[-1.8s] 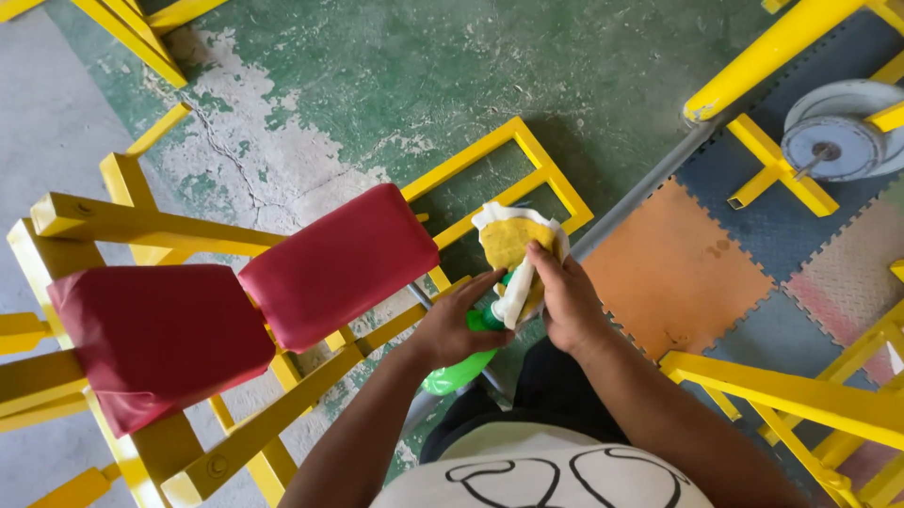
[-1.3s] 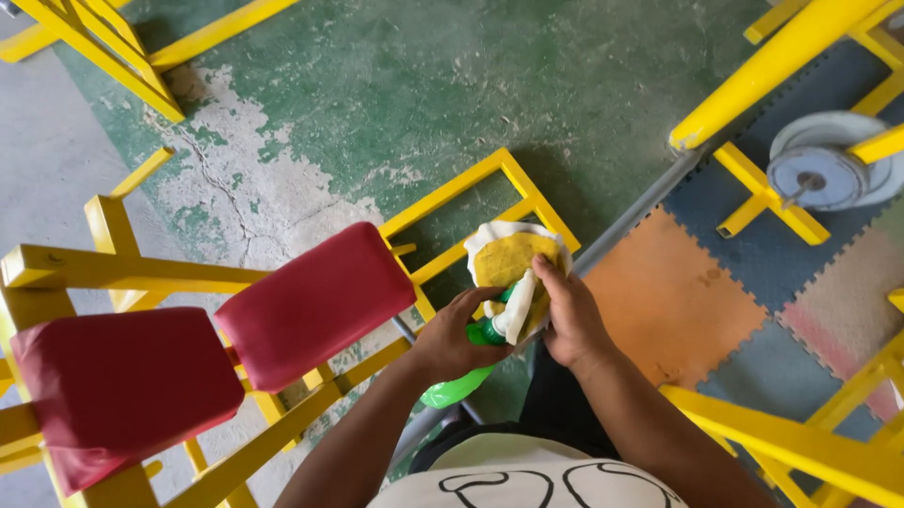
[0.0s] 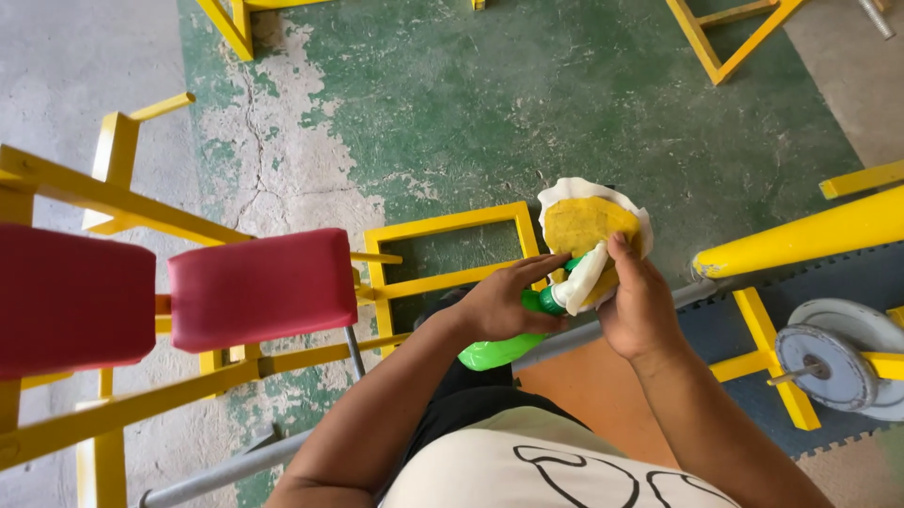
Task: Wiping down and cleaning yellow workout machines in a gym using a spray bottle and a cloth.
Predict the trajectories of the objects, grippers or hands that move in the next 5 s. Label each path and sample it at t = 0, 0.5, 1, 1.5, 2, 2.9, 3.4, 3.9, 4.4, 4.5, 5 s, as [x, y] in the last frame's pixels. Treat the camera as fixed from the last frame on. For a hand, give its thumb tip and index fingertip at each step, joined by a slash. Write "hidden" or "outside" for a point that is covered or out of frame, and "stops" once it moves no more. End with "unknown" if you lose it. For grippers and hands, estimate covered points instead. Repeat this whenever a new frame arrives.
green spray bottle with white nozzle: [520, 325] [468, 205] [424, 89] outside outside outside outside [102, 59] [29, 25] [13, 11] outside
yellow, white and blue cleaning cloth: [593, 234] [518, 135] [485, 27] outside outside outside outside [43, 32] outside outside outside
left hand: [561, 330]/[566, 253] [499, 204]/[498, 157] [451, 87]/[455, 32] outside outside outside outside [89, 27]/[34, 29] outside outside outside
right hand: [622, 237]/[600, 222] [551, 119]/[530, 123] outside/[492, 2] outside outside outside outside [18, 6]/[35, 38] outside outside outside

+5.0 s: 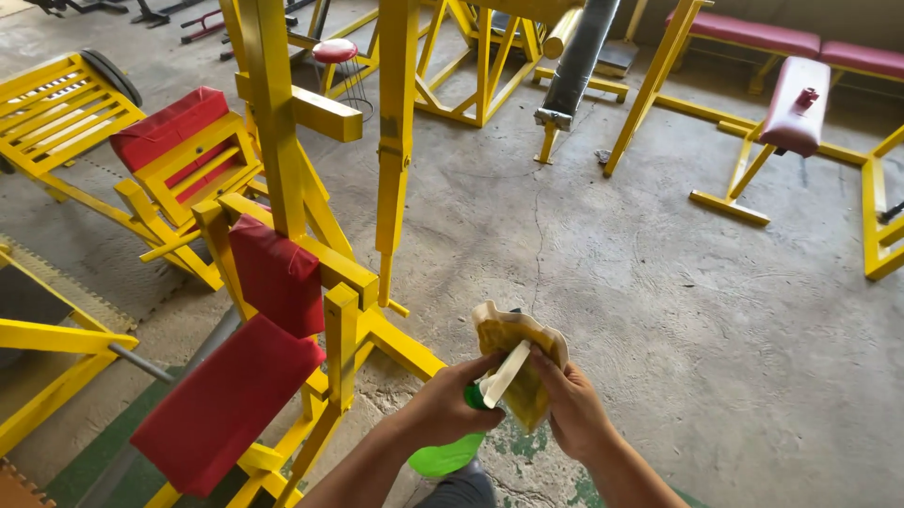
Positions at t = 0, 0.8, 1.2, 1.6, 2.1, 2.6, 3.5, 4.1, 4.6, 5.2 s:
green spray bottle with white nozzle: [460, 423] [464, 272] [493, 202] [521, 163] [537, 142] [542, 128] [536, 121] [527, 124] [508, 142] [507, 144]
yellow, white and blue cleaning cloth: [520, 358] [536, 235] [609, 57] [525, 40] [519, 29] [527, 37] [520, 36] [521, 31] [501, 73] [491, 80]
left hand: [499, 417]/[506, 356] [494, 267]/[502, 222] [526, 195]/[517, 140] [546, 148]/[518, 88] [563, 134]/[522, 74] [570, 111]/[524, 59] [548, 102]/[505, 46] [544, 124]/[509, 63] [528, 143]/[498, 87] [521, 141]/[489, 86]
right hand: [542, 354]/[523, 352] [559, 221]/[543, 229] [614, 61]/[610, 48] [540, 53]/[512, 35] [510, 54]/[499, 37] [524, 47]/[506, 41] [516, 51]/[499, 42] [518, 52]/[502, 39] [489, 65]/[475, 68] [456, 65]/[469, 90]

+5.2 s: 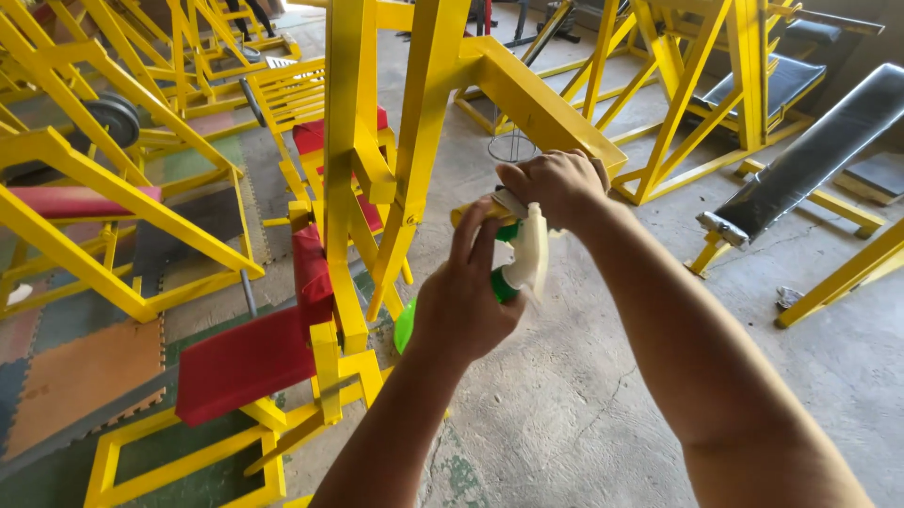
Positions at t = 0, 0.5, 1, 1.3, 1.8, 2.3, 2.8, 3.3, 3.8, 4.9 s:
green spray bottle with white nozzle: [492, 286] [510, 274] [524, 269] [536, 276] [562, 292] [570, 305] [575, 281] [593, 348] [569, 307] [551, 300]
yellow, white and blue cleaning cloth: [548, 190] [558, 168] [566, 181] [549, 196] [551, 199] [535, 207] [539, 200] [539, 211] [553, 200] [594, 231]
yellow machine lever arm with handle: [540, 106] [556, 84] [597, 80] [597, 77] [578, 86] [572, 89] [587, 90] [576, 86] [593, 88] [598, 91]
left hand: [517, 288]/[493, 213] [539, 279]/[510, 207] [546, 270]/[516, 215] [555, 273]/[525, 215] [585, 290]/[541, 218] [583, 298]/[560, 252] [584, 278]/[572, 226] [634, 292]/[600, 262] [574, 279]/[547, 240] [554, 289]/[532, 268]
right hand: [505, 166]/[523, 193] [544, 172]/[530, 166] [536, 168]/[532, 172] [522, 172]/[514, 176] [518, 173]/[512, 180] [509, 172]/[515, 185] [507, 175]/[520, 187] [514, 174]/[516, 188] [519, 169]/[539, 186] [625, 192]/[583, 183]

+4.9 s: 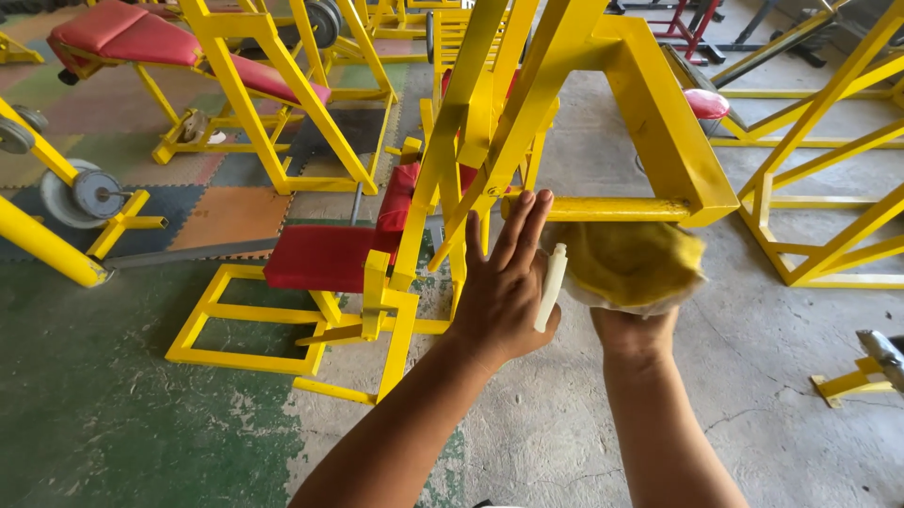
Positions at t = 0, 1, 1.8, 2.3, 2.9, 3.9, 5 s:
green spray bottle with white nozzle: [542, 303] [530, 310] [537, 301] [531, 312] [550, 309] [573, 292] [554, 299]
yellow, white and blue cleaning cloth: [629, 264] [593, 250] [623, 194] [854, 189] [665, 118] [632, 197] [644, 210]
yellow machine lever arm with handle: [664, 116] [663, 128] [667, 113] [675, 114] [677, 94] [689, 117] [702, 126]
left hand: [550, 295]/[538, 267] [536, 291]/[532, 254] [548, 286]/[537, 263] [550, 288]/[543, 258] [556, 274]/[550, 247] [578, 284]/[564, 251] [561, 281]/[556, 250]
right hand: [679, 238]/[639, 212] [602, 227]/[583, 217] [597, 228]/[604, 201] [856, 189]/[844, 186] [631, 131]/[623, 120] [579, 185]/[564, 177] [581, 240]/[591, 196]

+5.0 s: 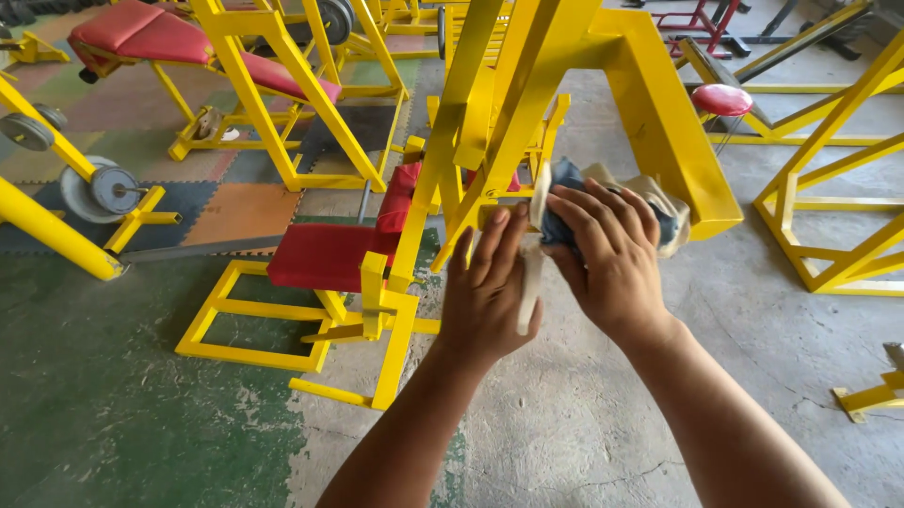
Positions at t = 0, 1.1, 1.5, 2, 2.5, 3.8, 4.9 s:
green spray bottle with white nozzle: [525, 299] [663, 326] [709, 315] [701, 334] [715, 312] [801, 284] [785, 265]
yellow, white and blue cleaning cloth: [610, 209] [668, 142] [686, 148] [685, 155] [636, 109] [615, 77] [657, 70]
yellow machine lever arm with handle: [671, 120] [701, 82] [711, 91] [702, 95] [681, 96] [668, 151] [684, 148]
left hand: [532, 281]/[527, 249] [665, 290]/[660, 241] [715, 284]/[716, 219] [707, 294]/[692, 252] [713, 285]/[715, 230] [790, 240]/[783, 203] [763, 234]/[765, 193]
right hand: [547, 240]/[556, 195] [665, 180]/[652, 143] [683, 193]/[668, 153] [684, 166]/[655, 136] [631, 139]/[610, 123] [605, 80]/[581, 49] [644, 99]/[614, 82]

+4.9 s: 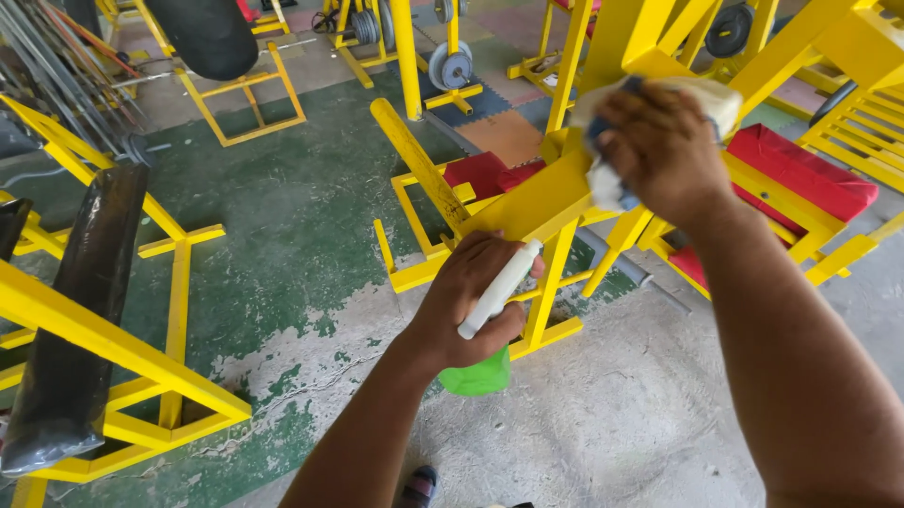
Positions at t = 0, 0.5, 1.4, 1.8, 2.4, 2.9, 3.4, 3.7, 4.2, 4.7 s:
green spray bottle with white nozzle: [482, 333] [483, 332] [465, 340] [438, 337] [424, 333] [452, 338] [487, 348] [519, 348] [592, 273] [571, 270]
yellow, white and blue cleaning cloth: [653, 134] [618, 161] [648, 134] [583, 163] [554, 162] [669, 118] [646, 107] [669, 113] [617, 104] [667, 86]
yellow machine lever arm with handle: [554, 195] [557, 189] [553, 190] [522, 193] [516, 184] [547, 183] [573, 189] [571, 193] [539, 202] [557, 190]
left hand: [512, 308]/[534, 267] [514, 308]/[538, 267] [501, 318]/[522, 276] [474, 320]/[501, 275] [456, 323]/[487, 281] [476, 321]/[498, 278] [507, 326]/[521, 282] [537, 312]/[549, 267] [628, 215]/[643, 170] [621, 217]/[623, 181]
right hand: [600, 145]/[597, 115] [548, 172]/[557, 132] [609, 132]/[608, 106] [529, 176]/[536, 144] [526, 206]/[516, 173] [618, 87]/[660, 44] [626, 65]/[642, 84] [624, 71]/[649, 79] [601, 95]/[614, 97] [682, 39]/[682, 46]

